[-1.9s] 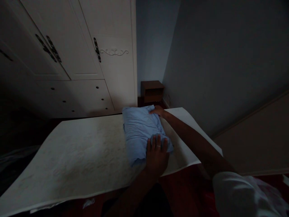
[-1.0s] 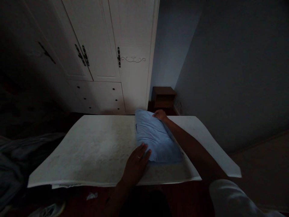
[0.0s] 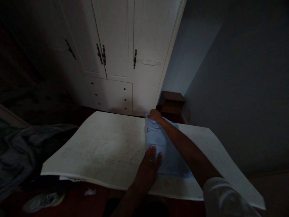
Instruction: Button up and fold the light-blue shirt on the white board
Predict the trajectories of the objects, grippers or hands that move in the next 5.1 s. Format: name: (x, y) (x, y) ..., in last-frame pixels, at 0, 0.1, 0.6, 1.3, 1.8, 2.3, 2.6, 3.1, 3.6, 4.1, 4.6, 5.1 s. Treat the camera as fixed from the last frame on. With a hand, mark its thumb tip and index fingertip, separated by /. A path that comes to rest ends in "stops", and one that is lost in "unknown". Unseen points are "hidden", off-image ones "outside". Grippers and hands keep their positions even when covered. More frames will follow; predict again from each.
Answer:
left hand: (150, 165)/(162, 154) (151, 165)/(162, 156) (157, 171)/(160, 163) (165, 160)/(164, 149) (167, 171)/(165, 152) (165, 172)/(168, 160) (168, 171)/(167, 156) (165, 138)/(162, 130) (168, 146)/(166, 133) (169, 150)/(167, 134) (174, 173)/(171, 153) (177, 176)/(171, 159)
right hand: (147, 118)/(149, 115) (148, 116)/(149, 114) (150, 114)/(151, 114) (165, 122)/(169, 124) (168, 120)/(172, 124) (170, 122)/(174, 125) (171, 127)/(174, 129) (177, 139)/(184, 141) (174, 124)/(175, 128) (172, 127)/(175, 128) (170, 128)/(173, 129) (172, 129)/(174, 130)

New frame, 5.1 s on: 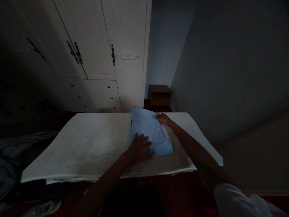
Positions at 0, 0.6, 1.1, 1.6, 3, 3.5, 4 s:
left hand: (154, 157)/(151, 144) (163, 148)/(162, 135) (164, 154)/(164, 139) (161, 160)/(162, 151) (147, 154)/(147, 142) stops
right hand: (153, 119)/(155, 120) (154, 118)/(156, 119) (156, 115)/(155, 117) (154, 112)/(153, 108) (141, 109)/(142, 111) (143, 108)/(143, 109) (142, 111)/(145, 113)

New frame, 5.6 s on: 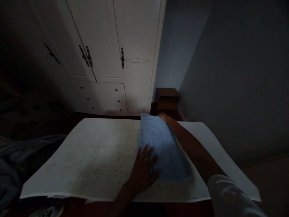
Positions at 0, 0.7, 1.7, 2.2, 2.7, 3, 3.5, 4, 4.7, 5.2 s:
left hand: (158, 173)/(158, 158) (157, 172)/(157, 158) (144, 161)/(139, 165) (148, 163)/(142, 160) (144, 161)/(140, 164) (148, 160)/(141, 166) (149, 167)/(144, 161) (138, 179)/(134, 161) (136, 174)/(142, 166) (138, 182)/(147, 171)

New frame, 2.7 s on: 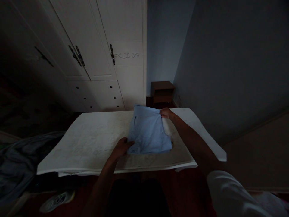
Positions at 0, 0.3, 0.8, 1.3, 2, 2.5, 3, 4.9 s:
left hand: (134, 141)/(131, 144) (136, 139)/(131, 145) (136, 144)/(134, 141) (128, 153)/(125, 141) (128, 151)/(133, 145) (129, 157)/(136, 148) (143, 133)/(142, 123) (131, 130)/(129, 132)
right hand: (157, 109)/(157, 110) (155, 112)/(158, 117) (163, 132)/(166, 129) (154, 144)/(152, 136) (152, 154)/(148, 152) (152, 161)/(147, 153) (137, 120)/(138, 113) (154, 116)/(159, 118)

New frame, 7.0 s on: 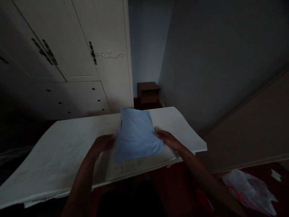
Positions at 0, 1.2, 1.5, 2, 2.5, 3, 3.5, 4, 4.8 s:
folded light-blue shirt: (137, 134) (140, 136) (146, 136) (167, 131) (174, 130) stops
right hand: (157, 136)/(156, 133) (154, 139)/(155, 136) (161, 135)/(162, 134) (184, 133)/(183, 132) (191, 134)/(190, 131) (155, 115)/(156, 109) (153, 114)/(156, 108) (153, 111)/(155, 107) (156, 109)/(154, 107)

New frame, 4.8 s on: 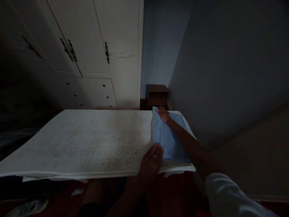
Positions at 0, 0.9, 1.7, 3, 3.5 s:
left hand: (158, 157)/(164, 150) (163, 157)/(165, 141) (162, 171)/(161, 148) (75, 151)/(78, 153) (75, 158)/(74, 161)
right hand: (157, 110)/(157, 108) (183, 162)/(181, 146) (187, 162)/(184, 148) (113, 147)/(120, 157) (114, 152)/(119, 162)

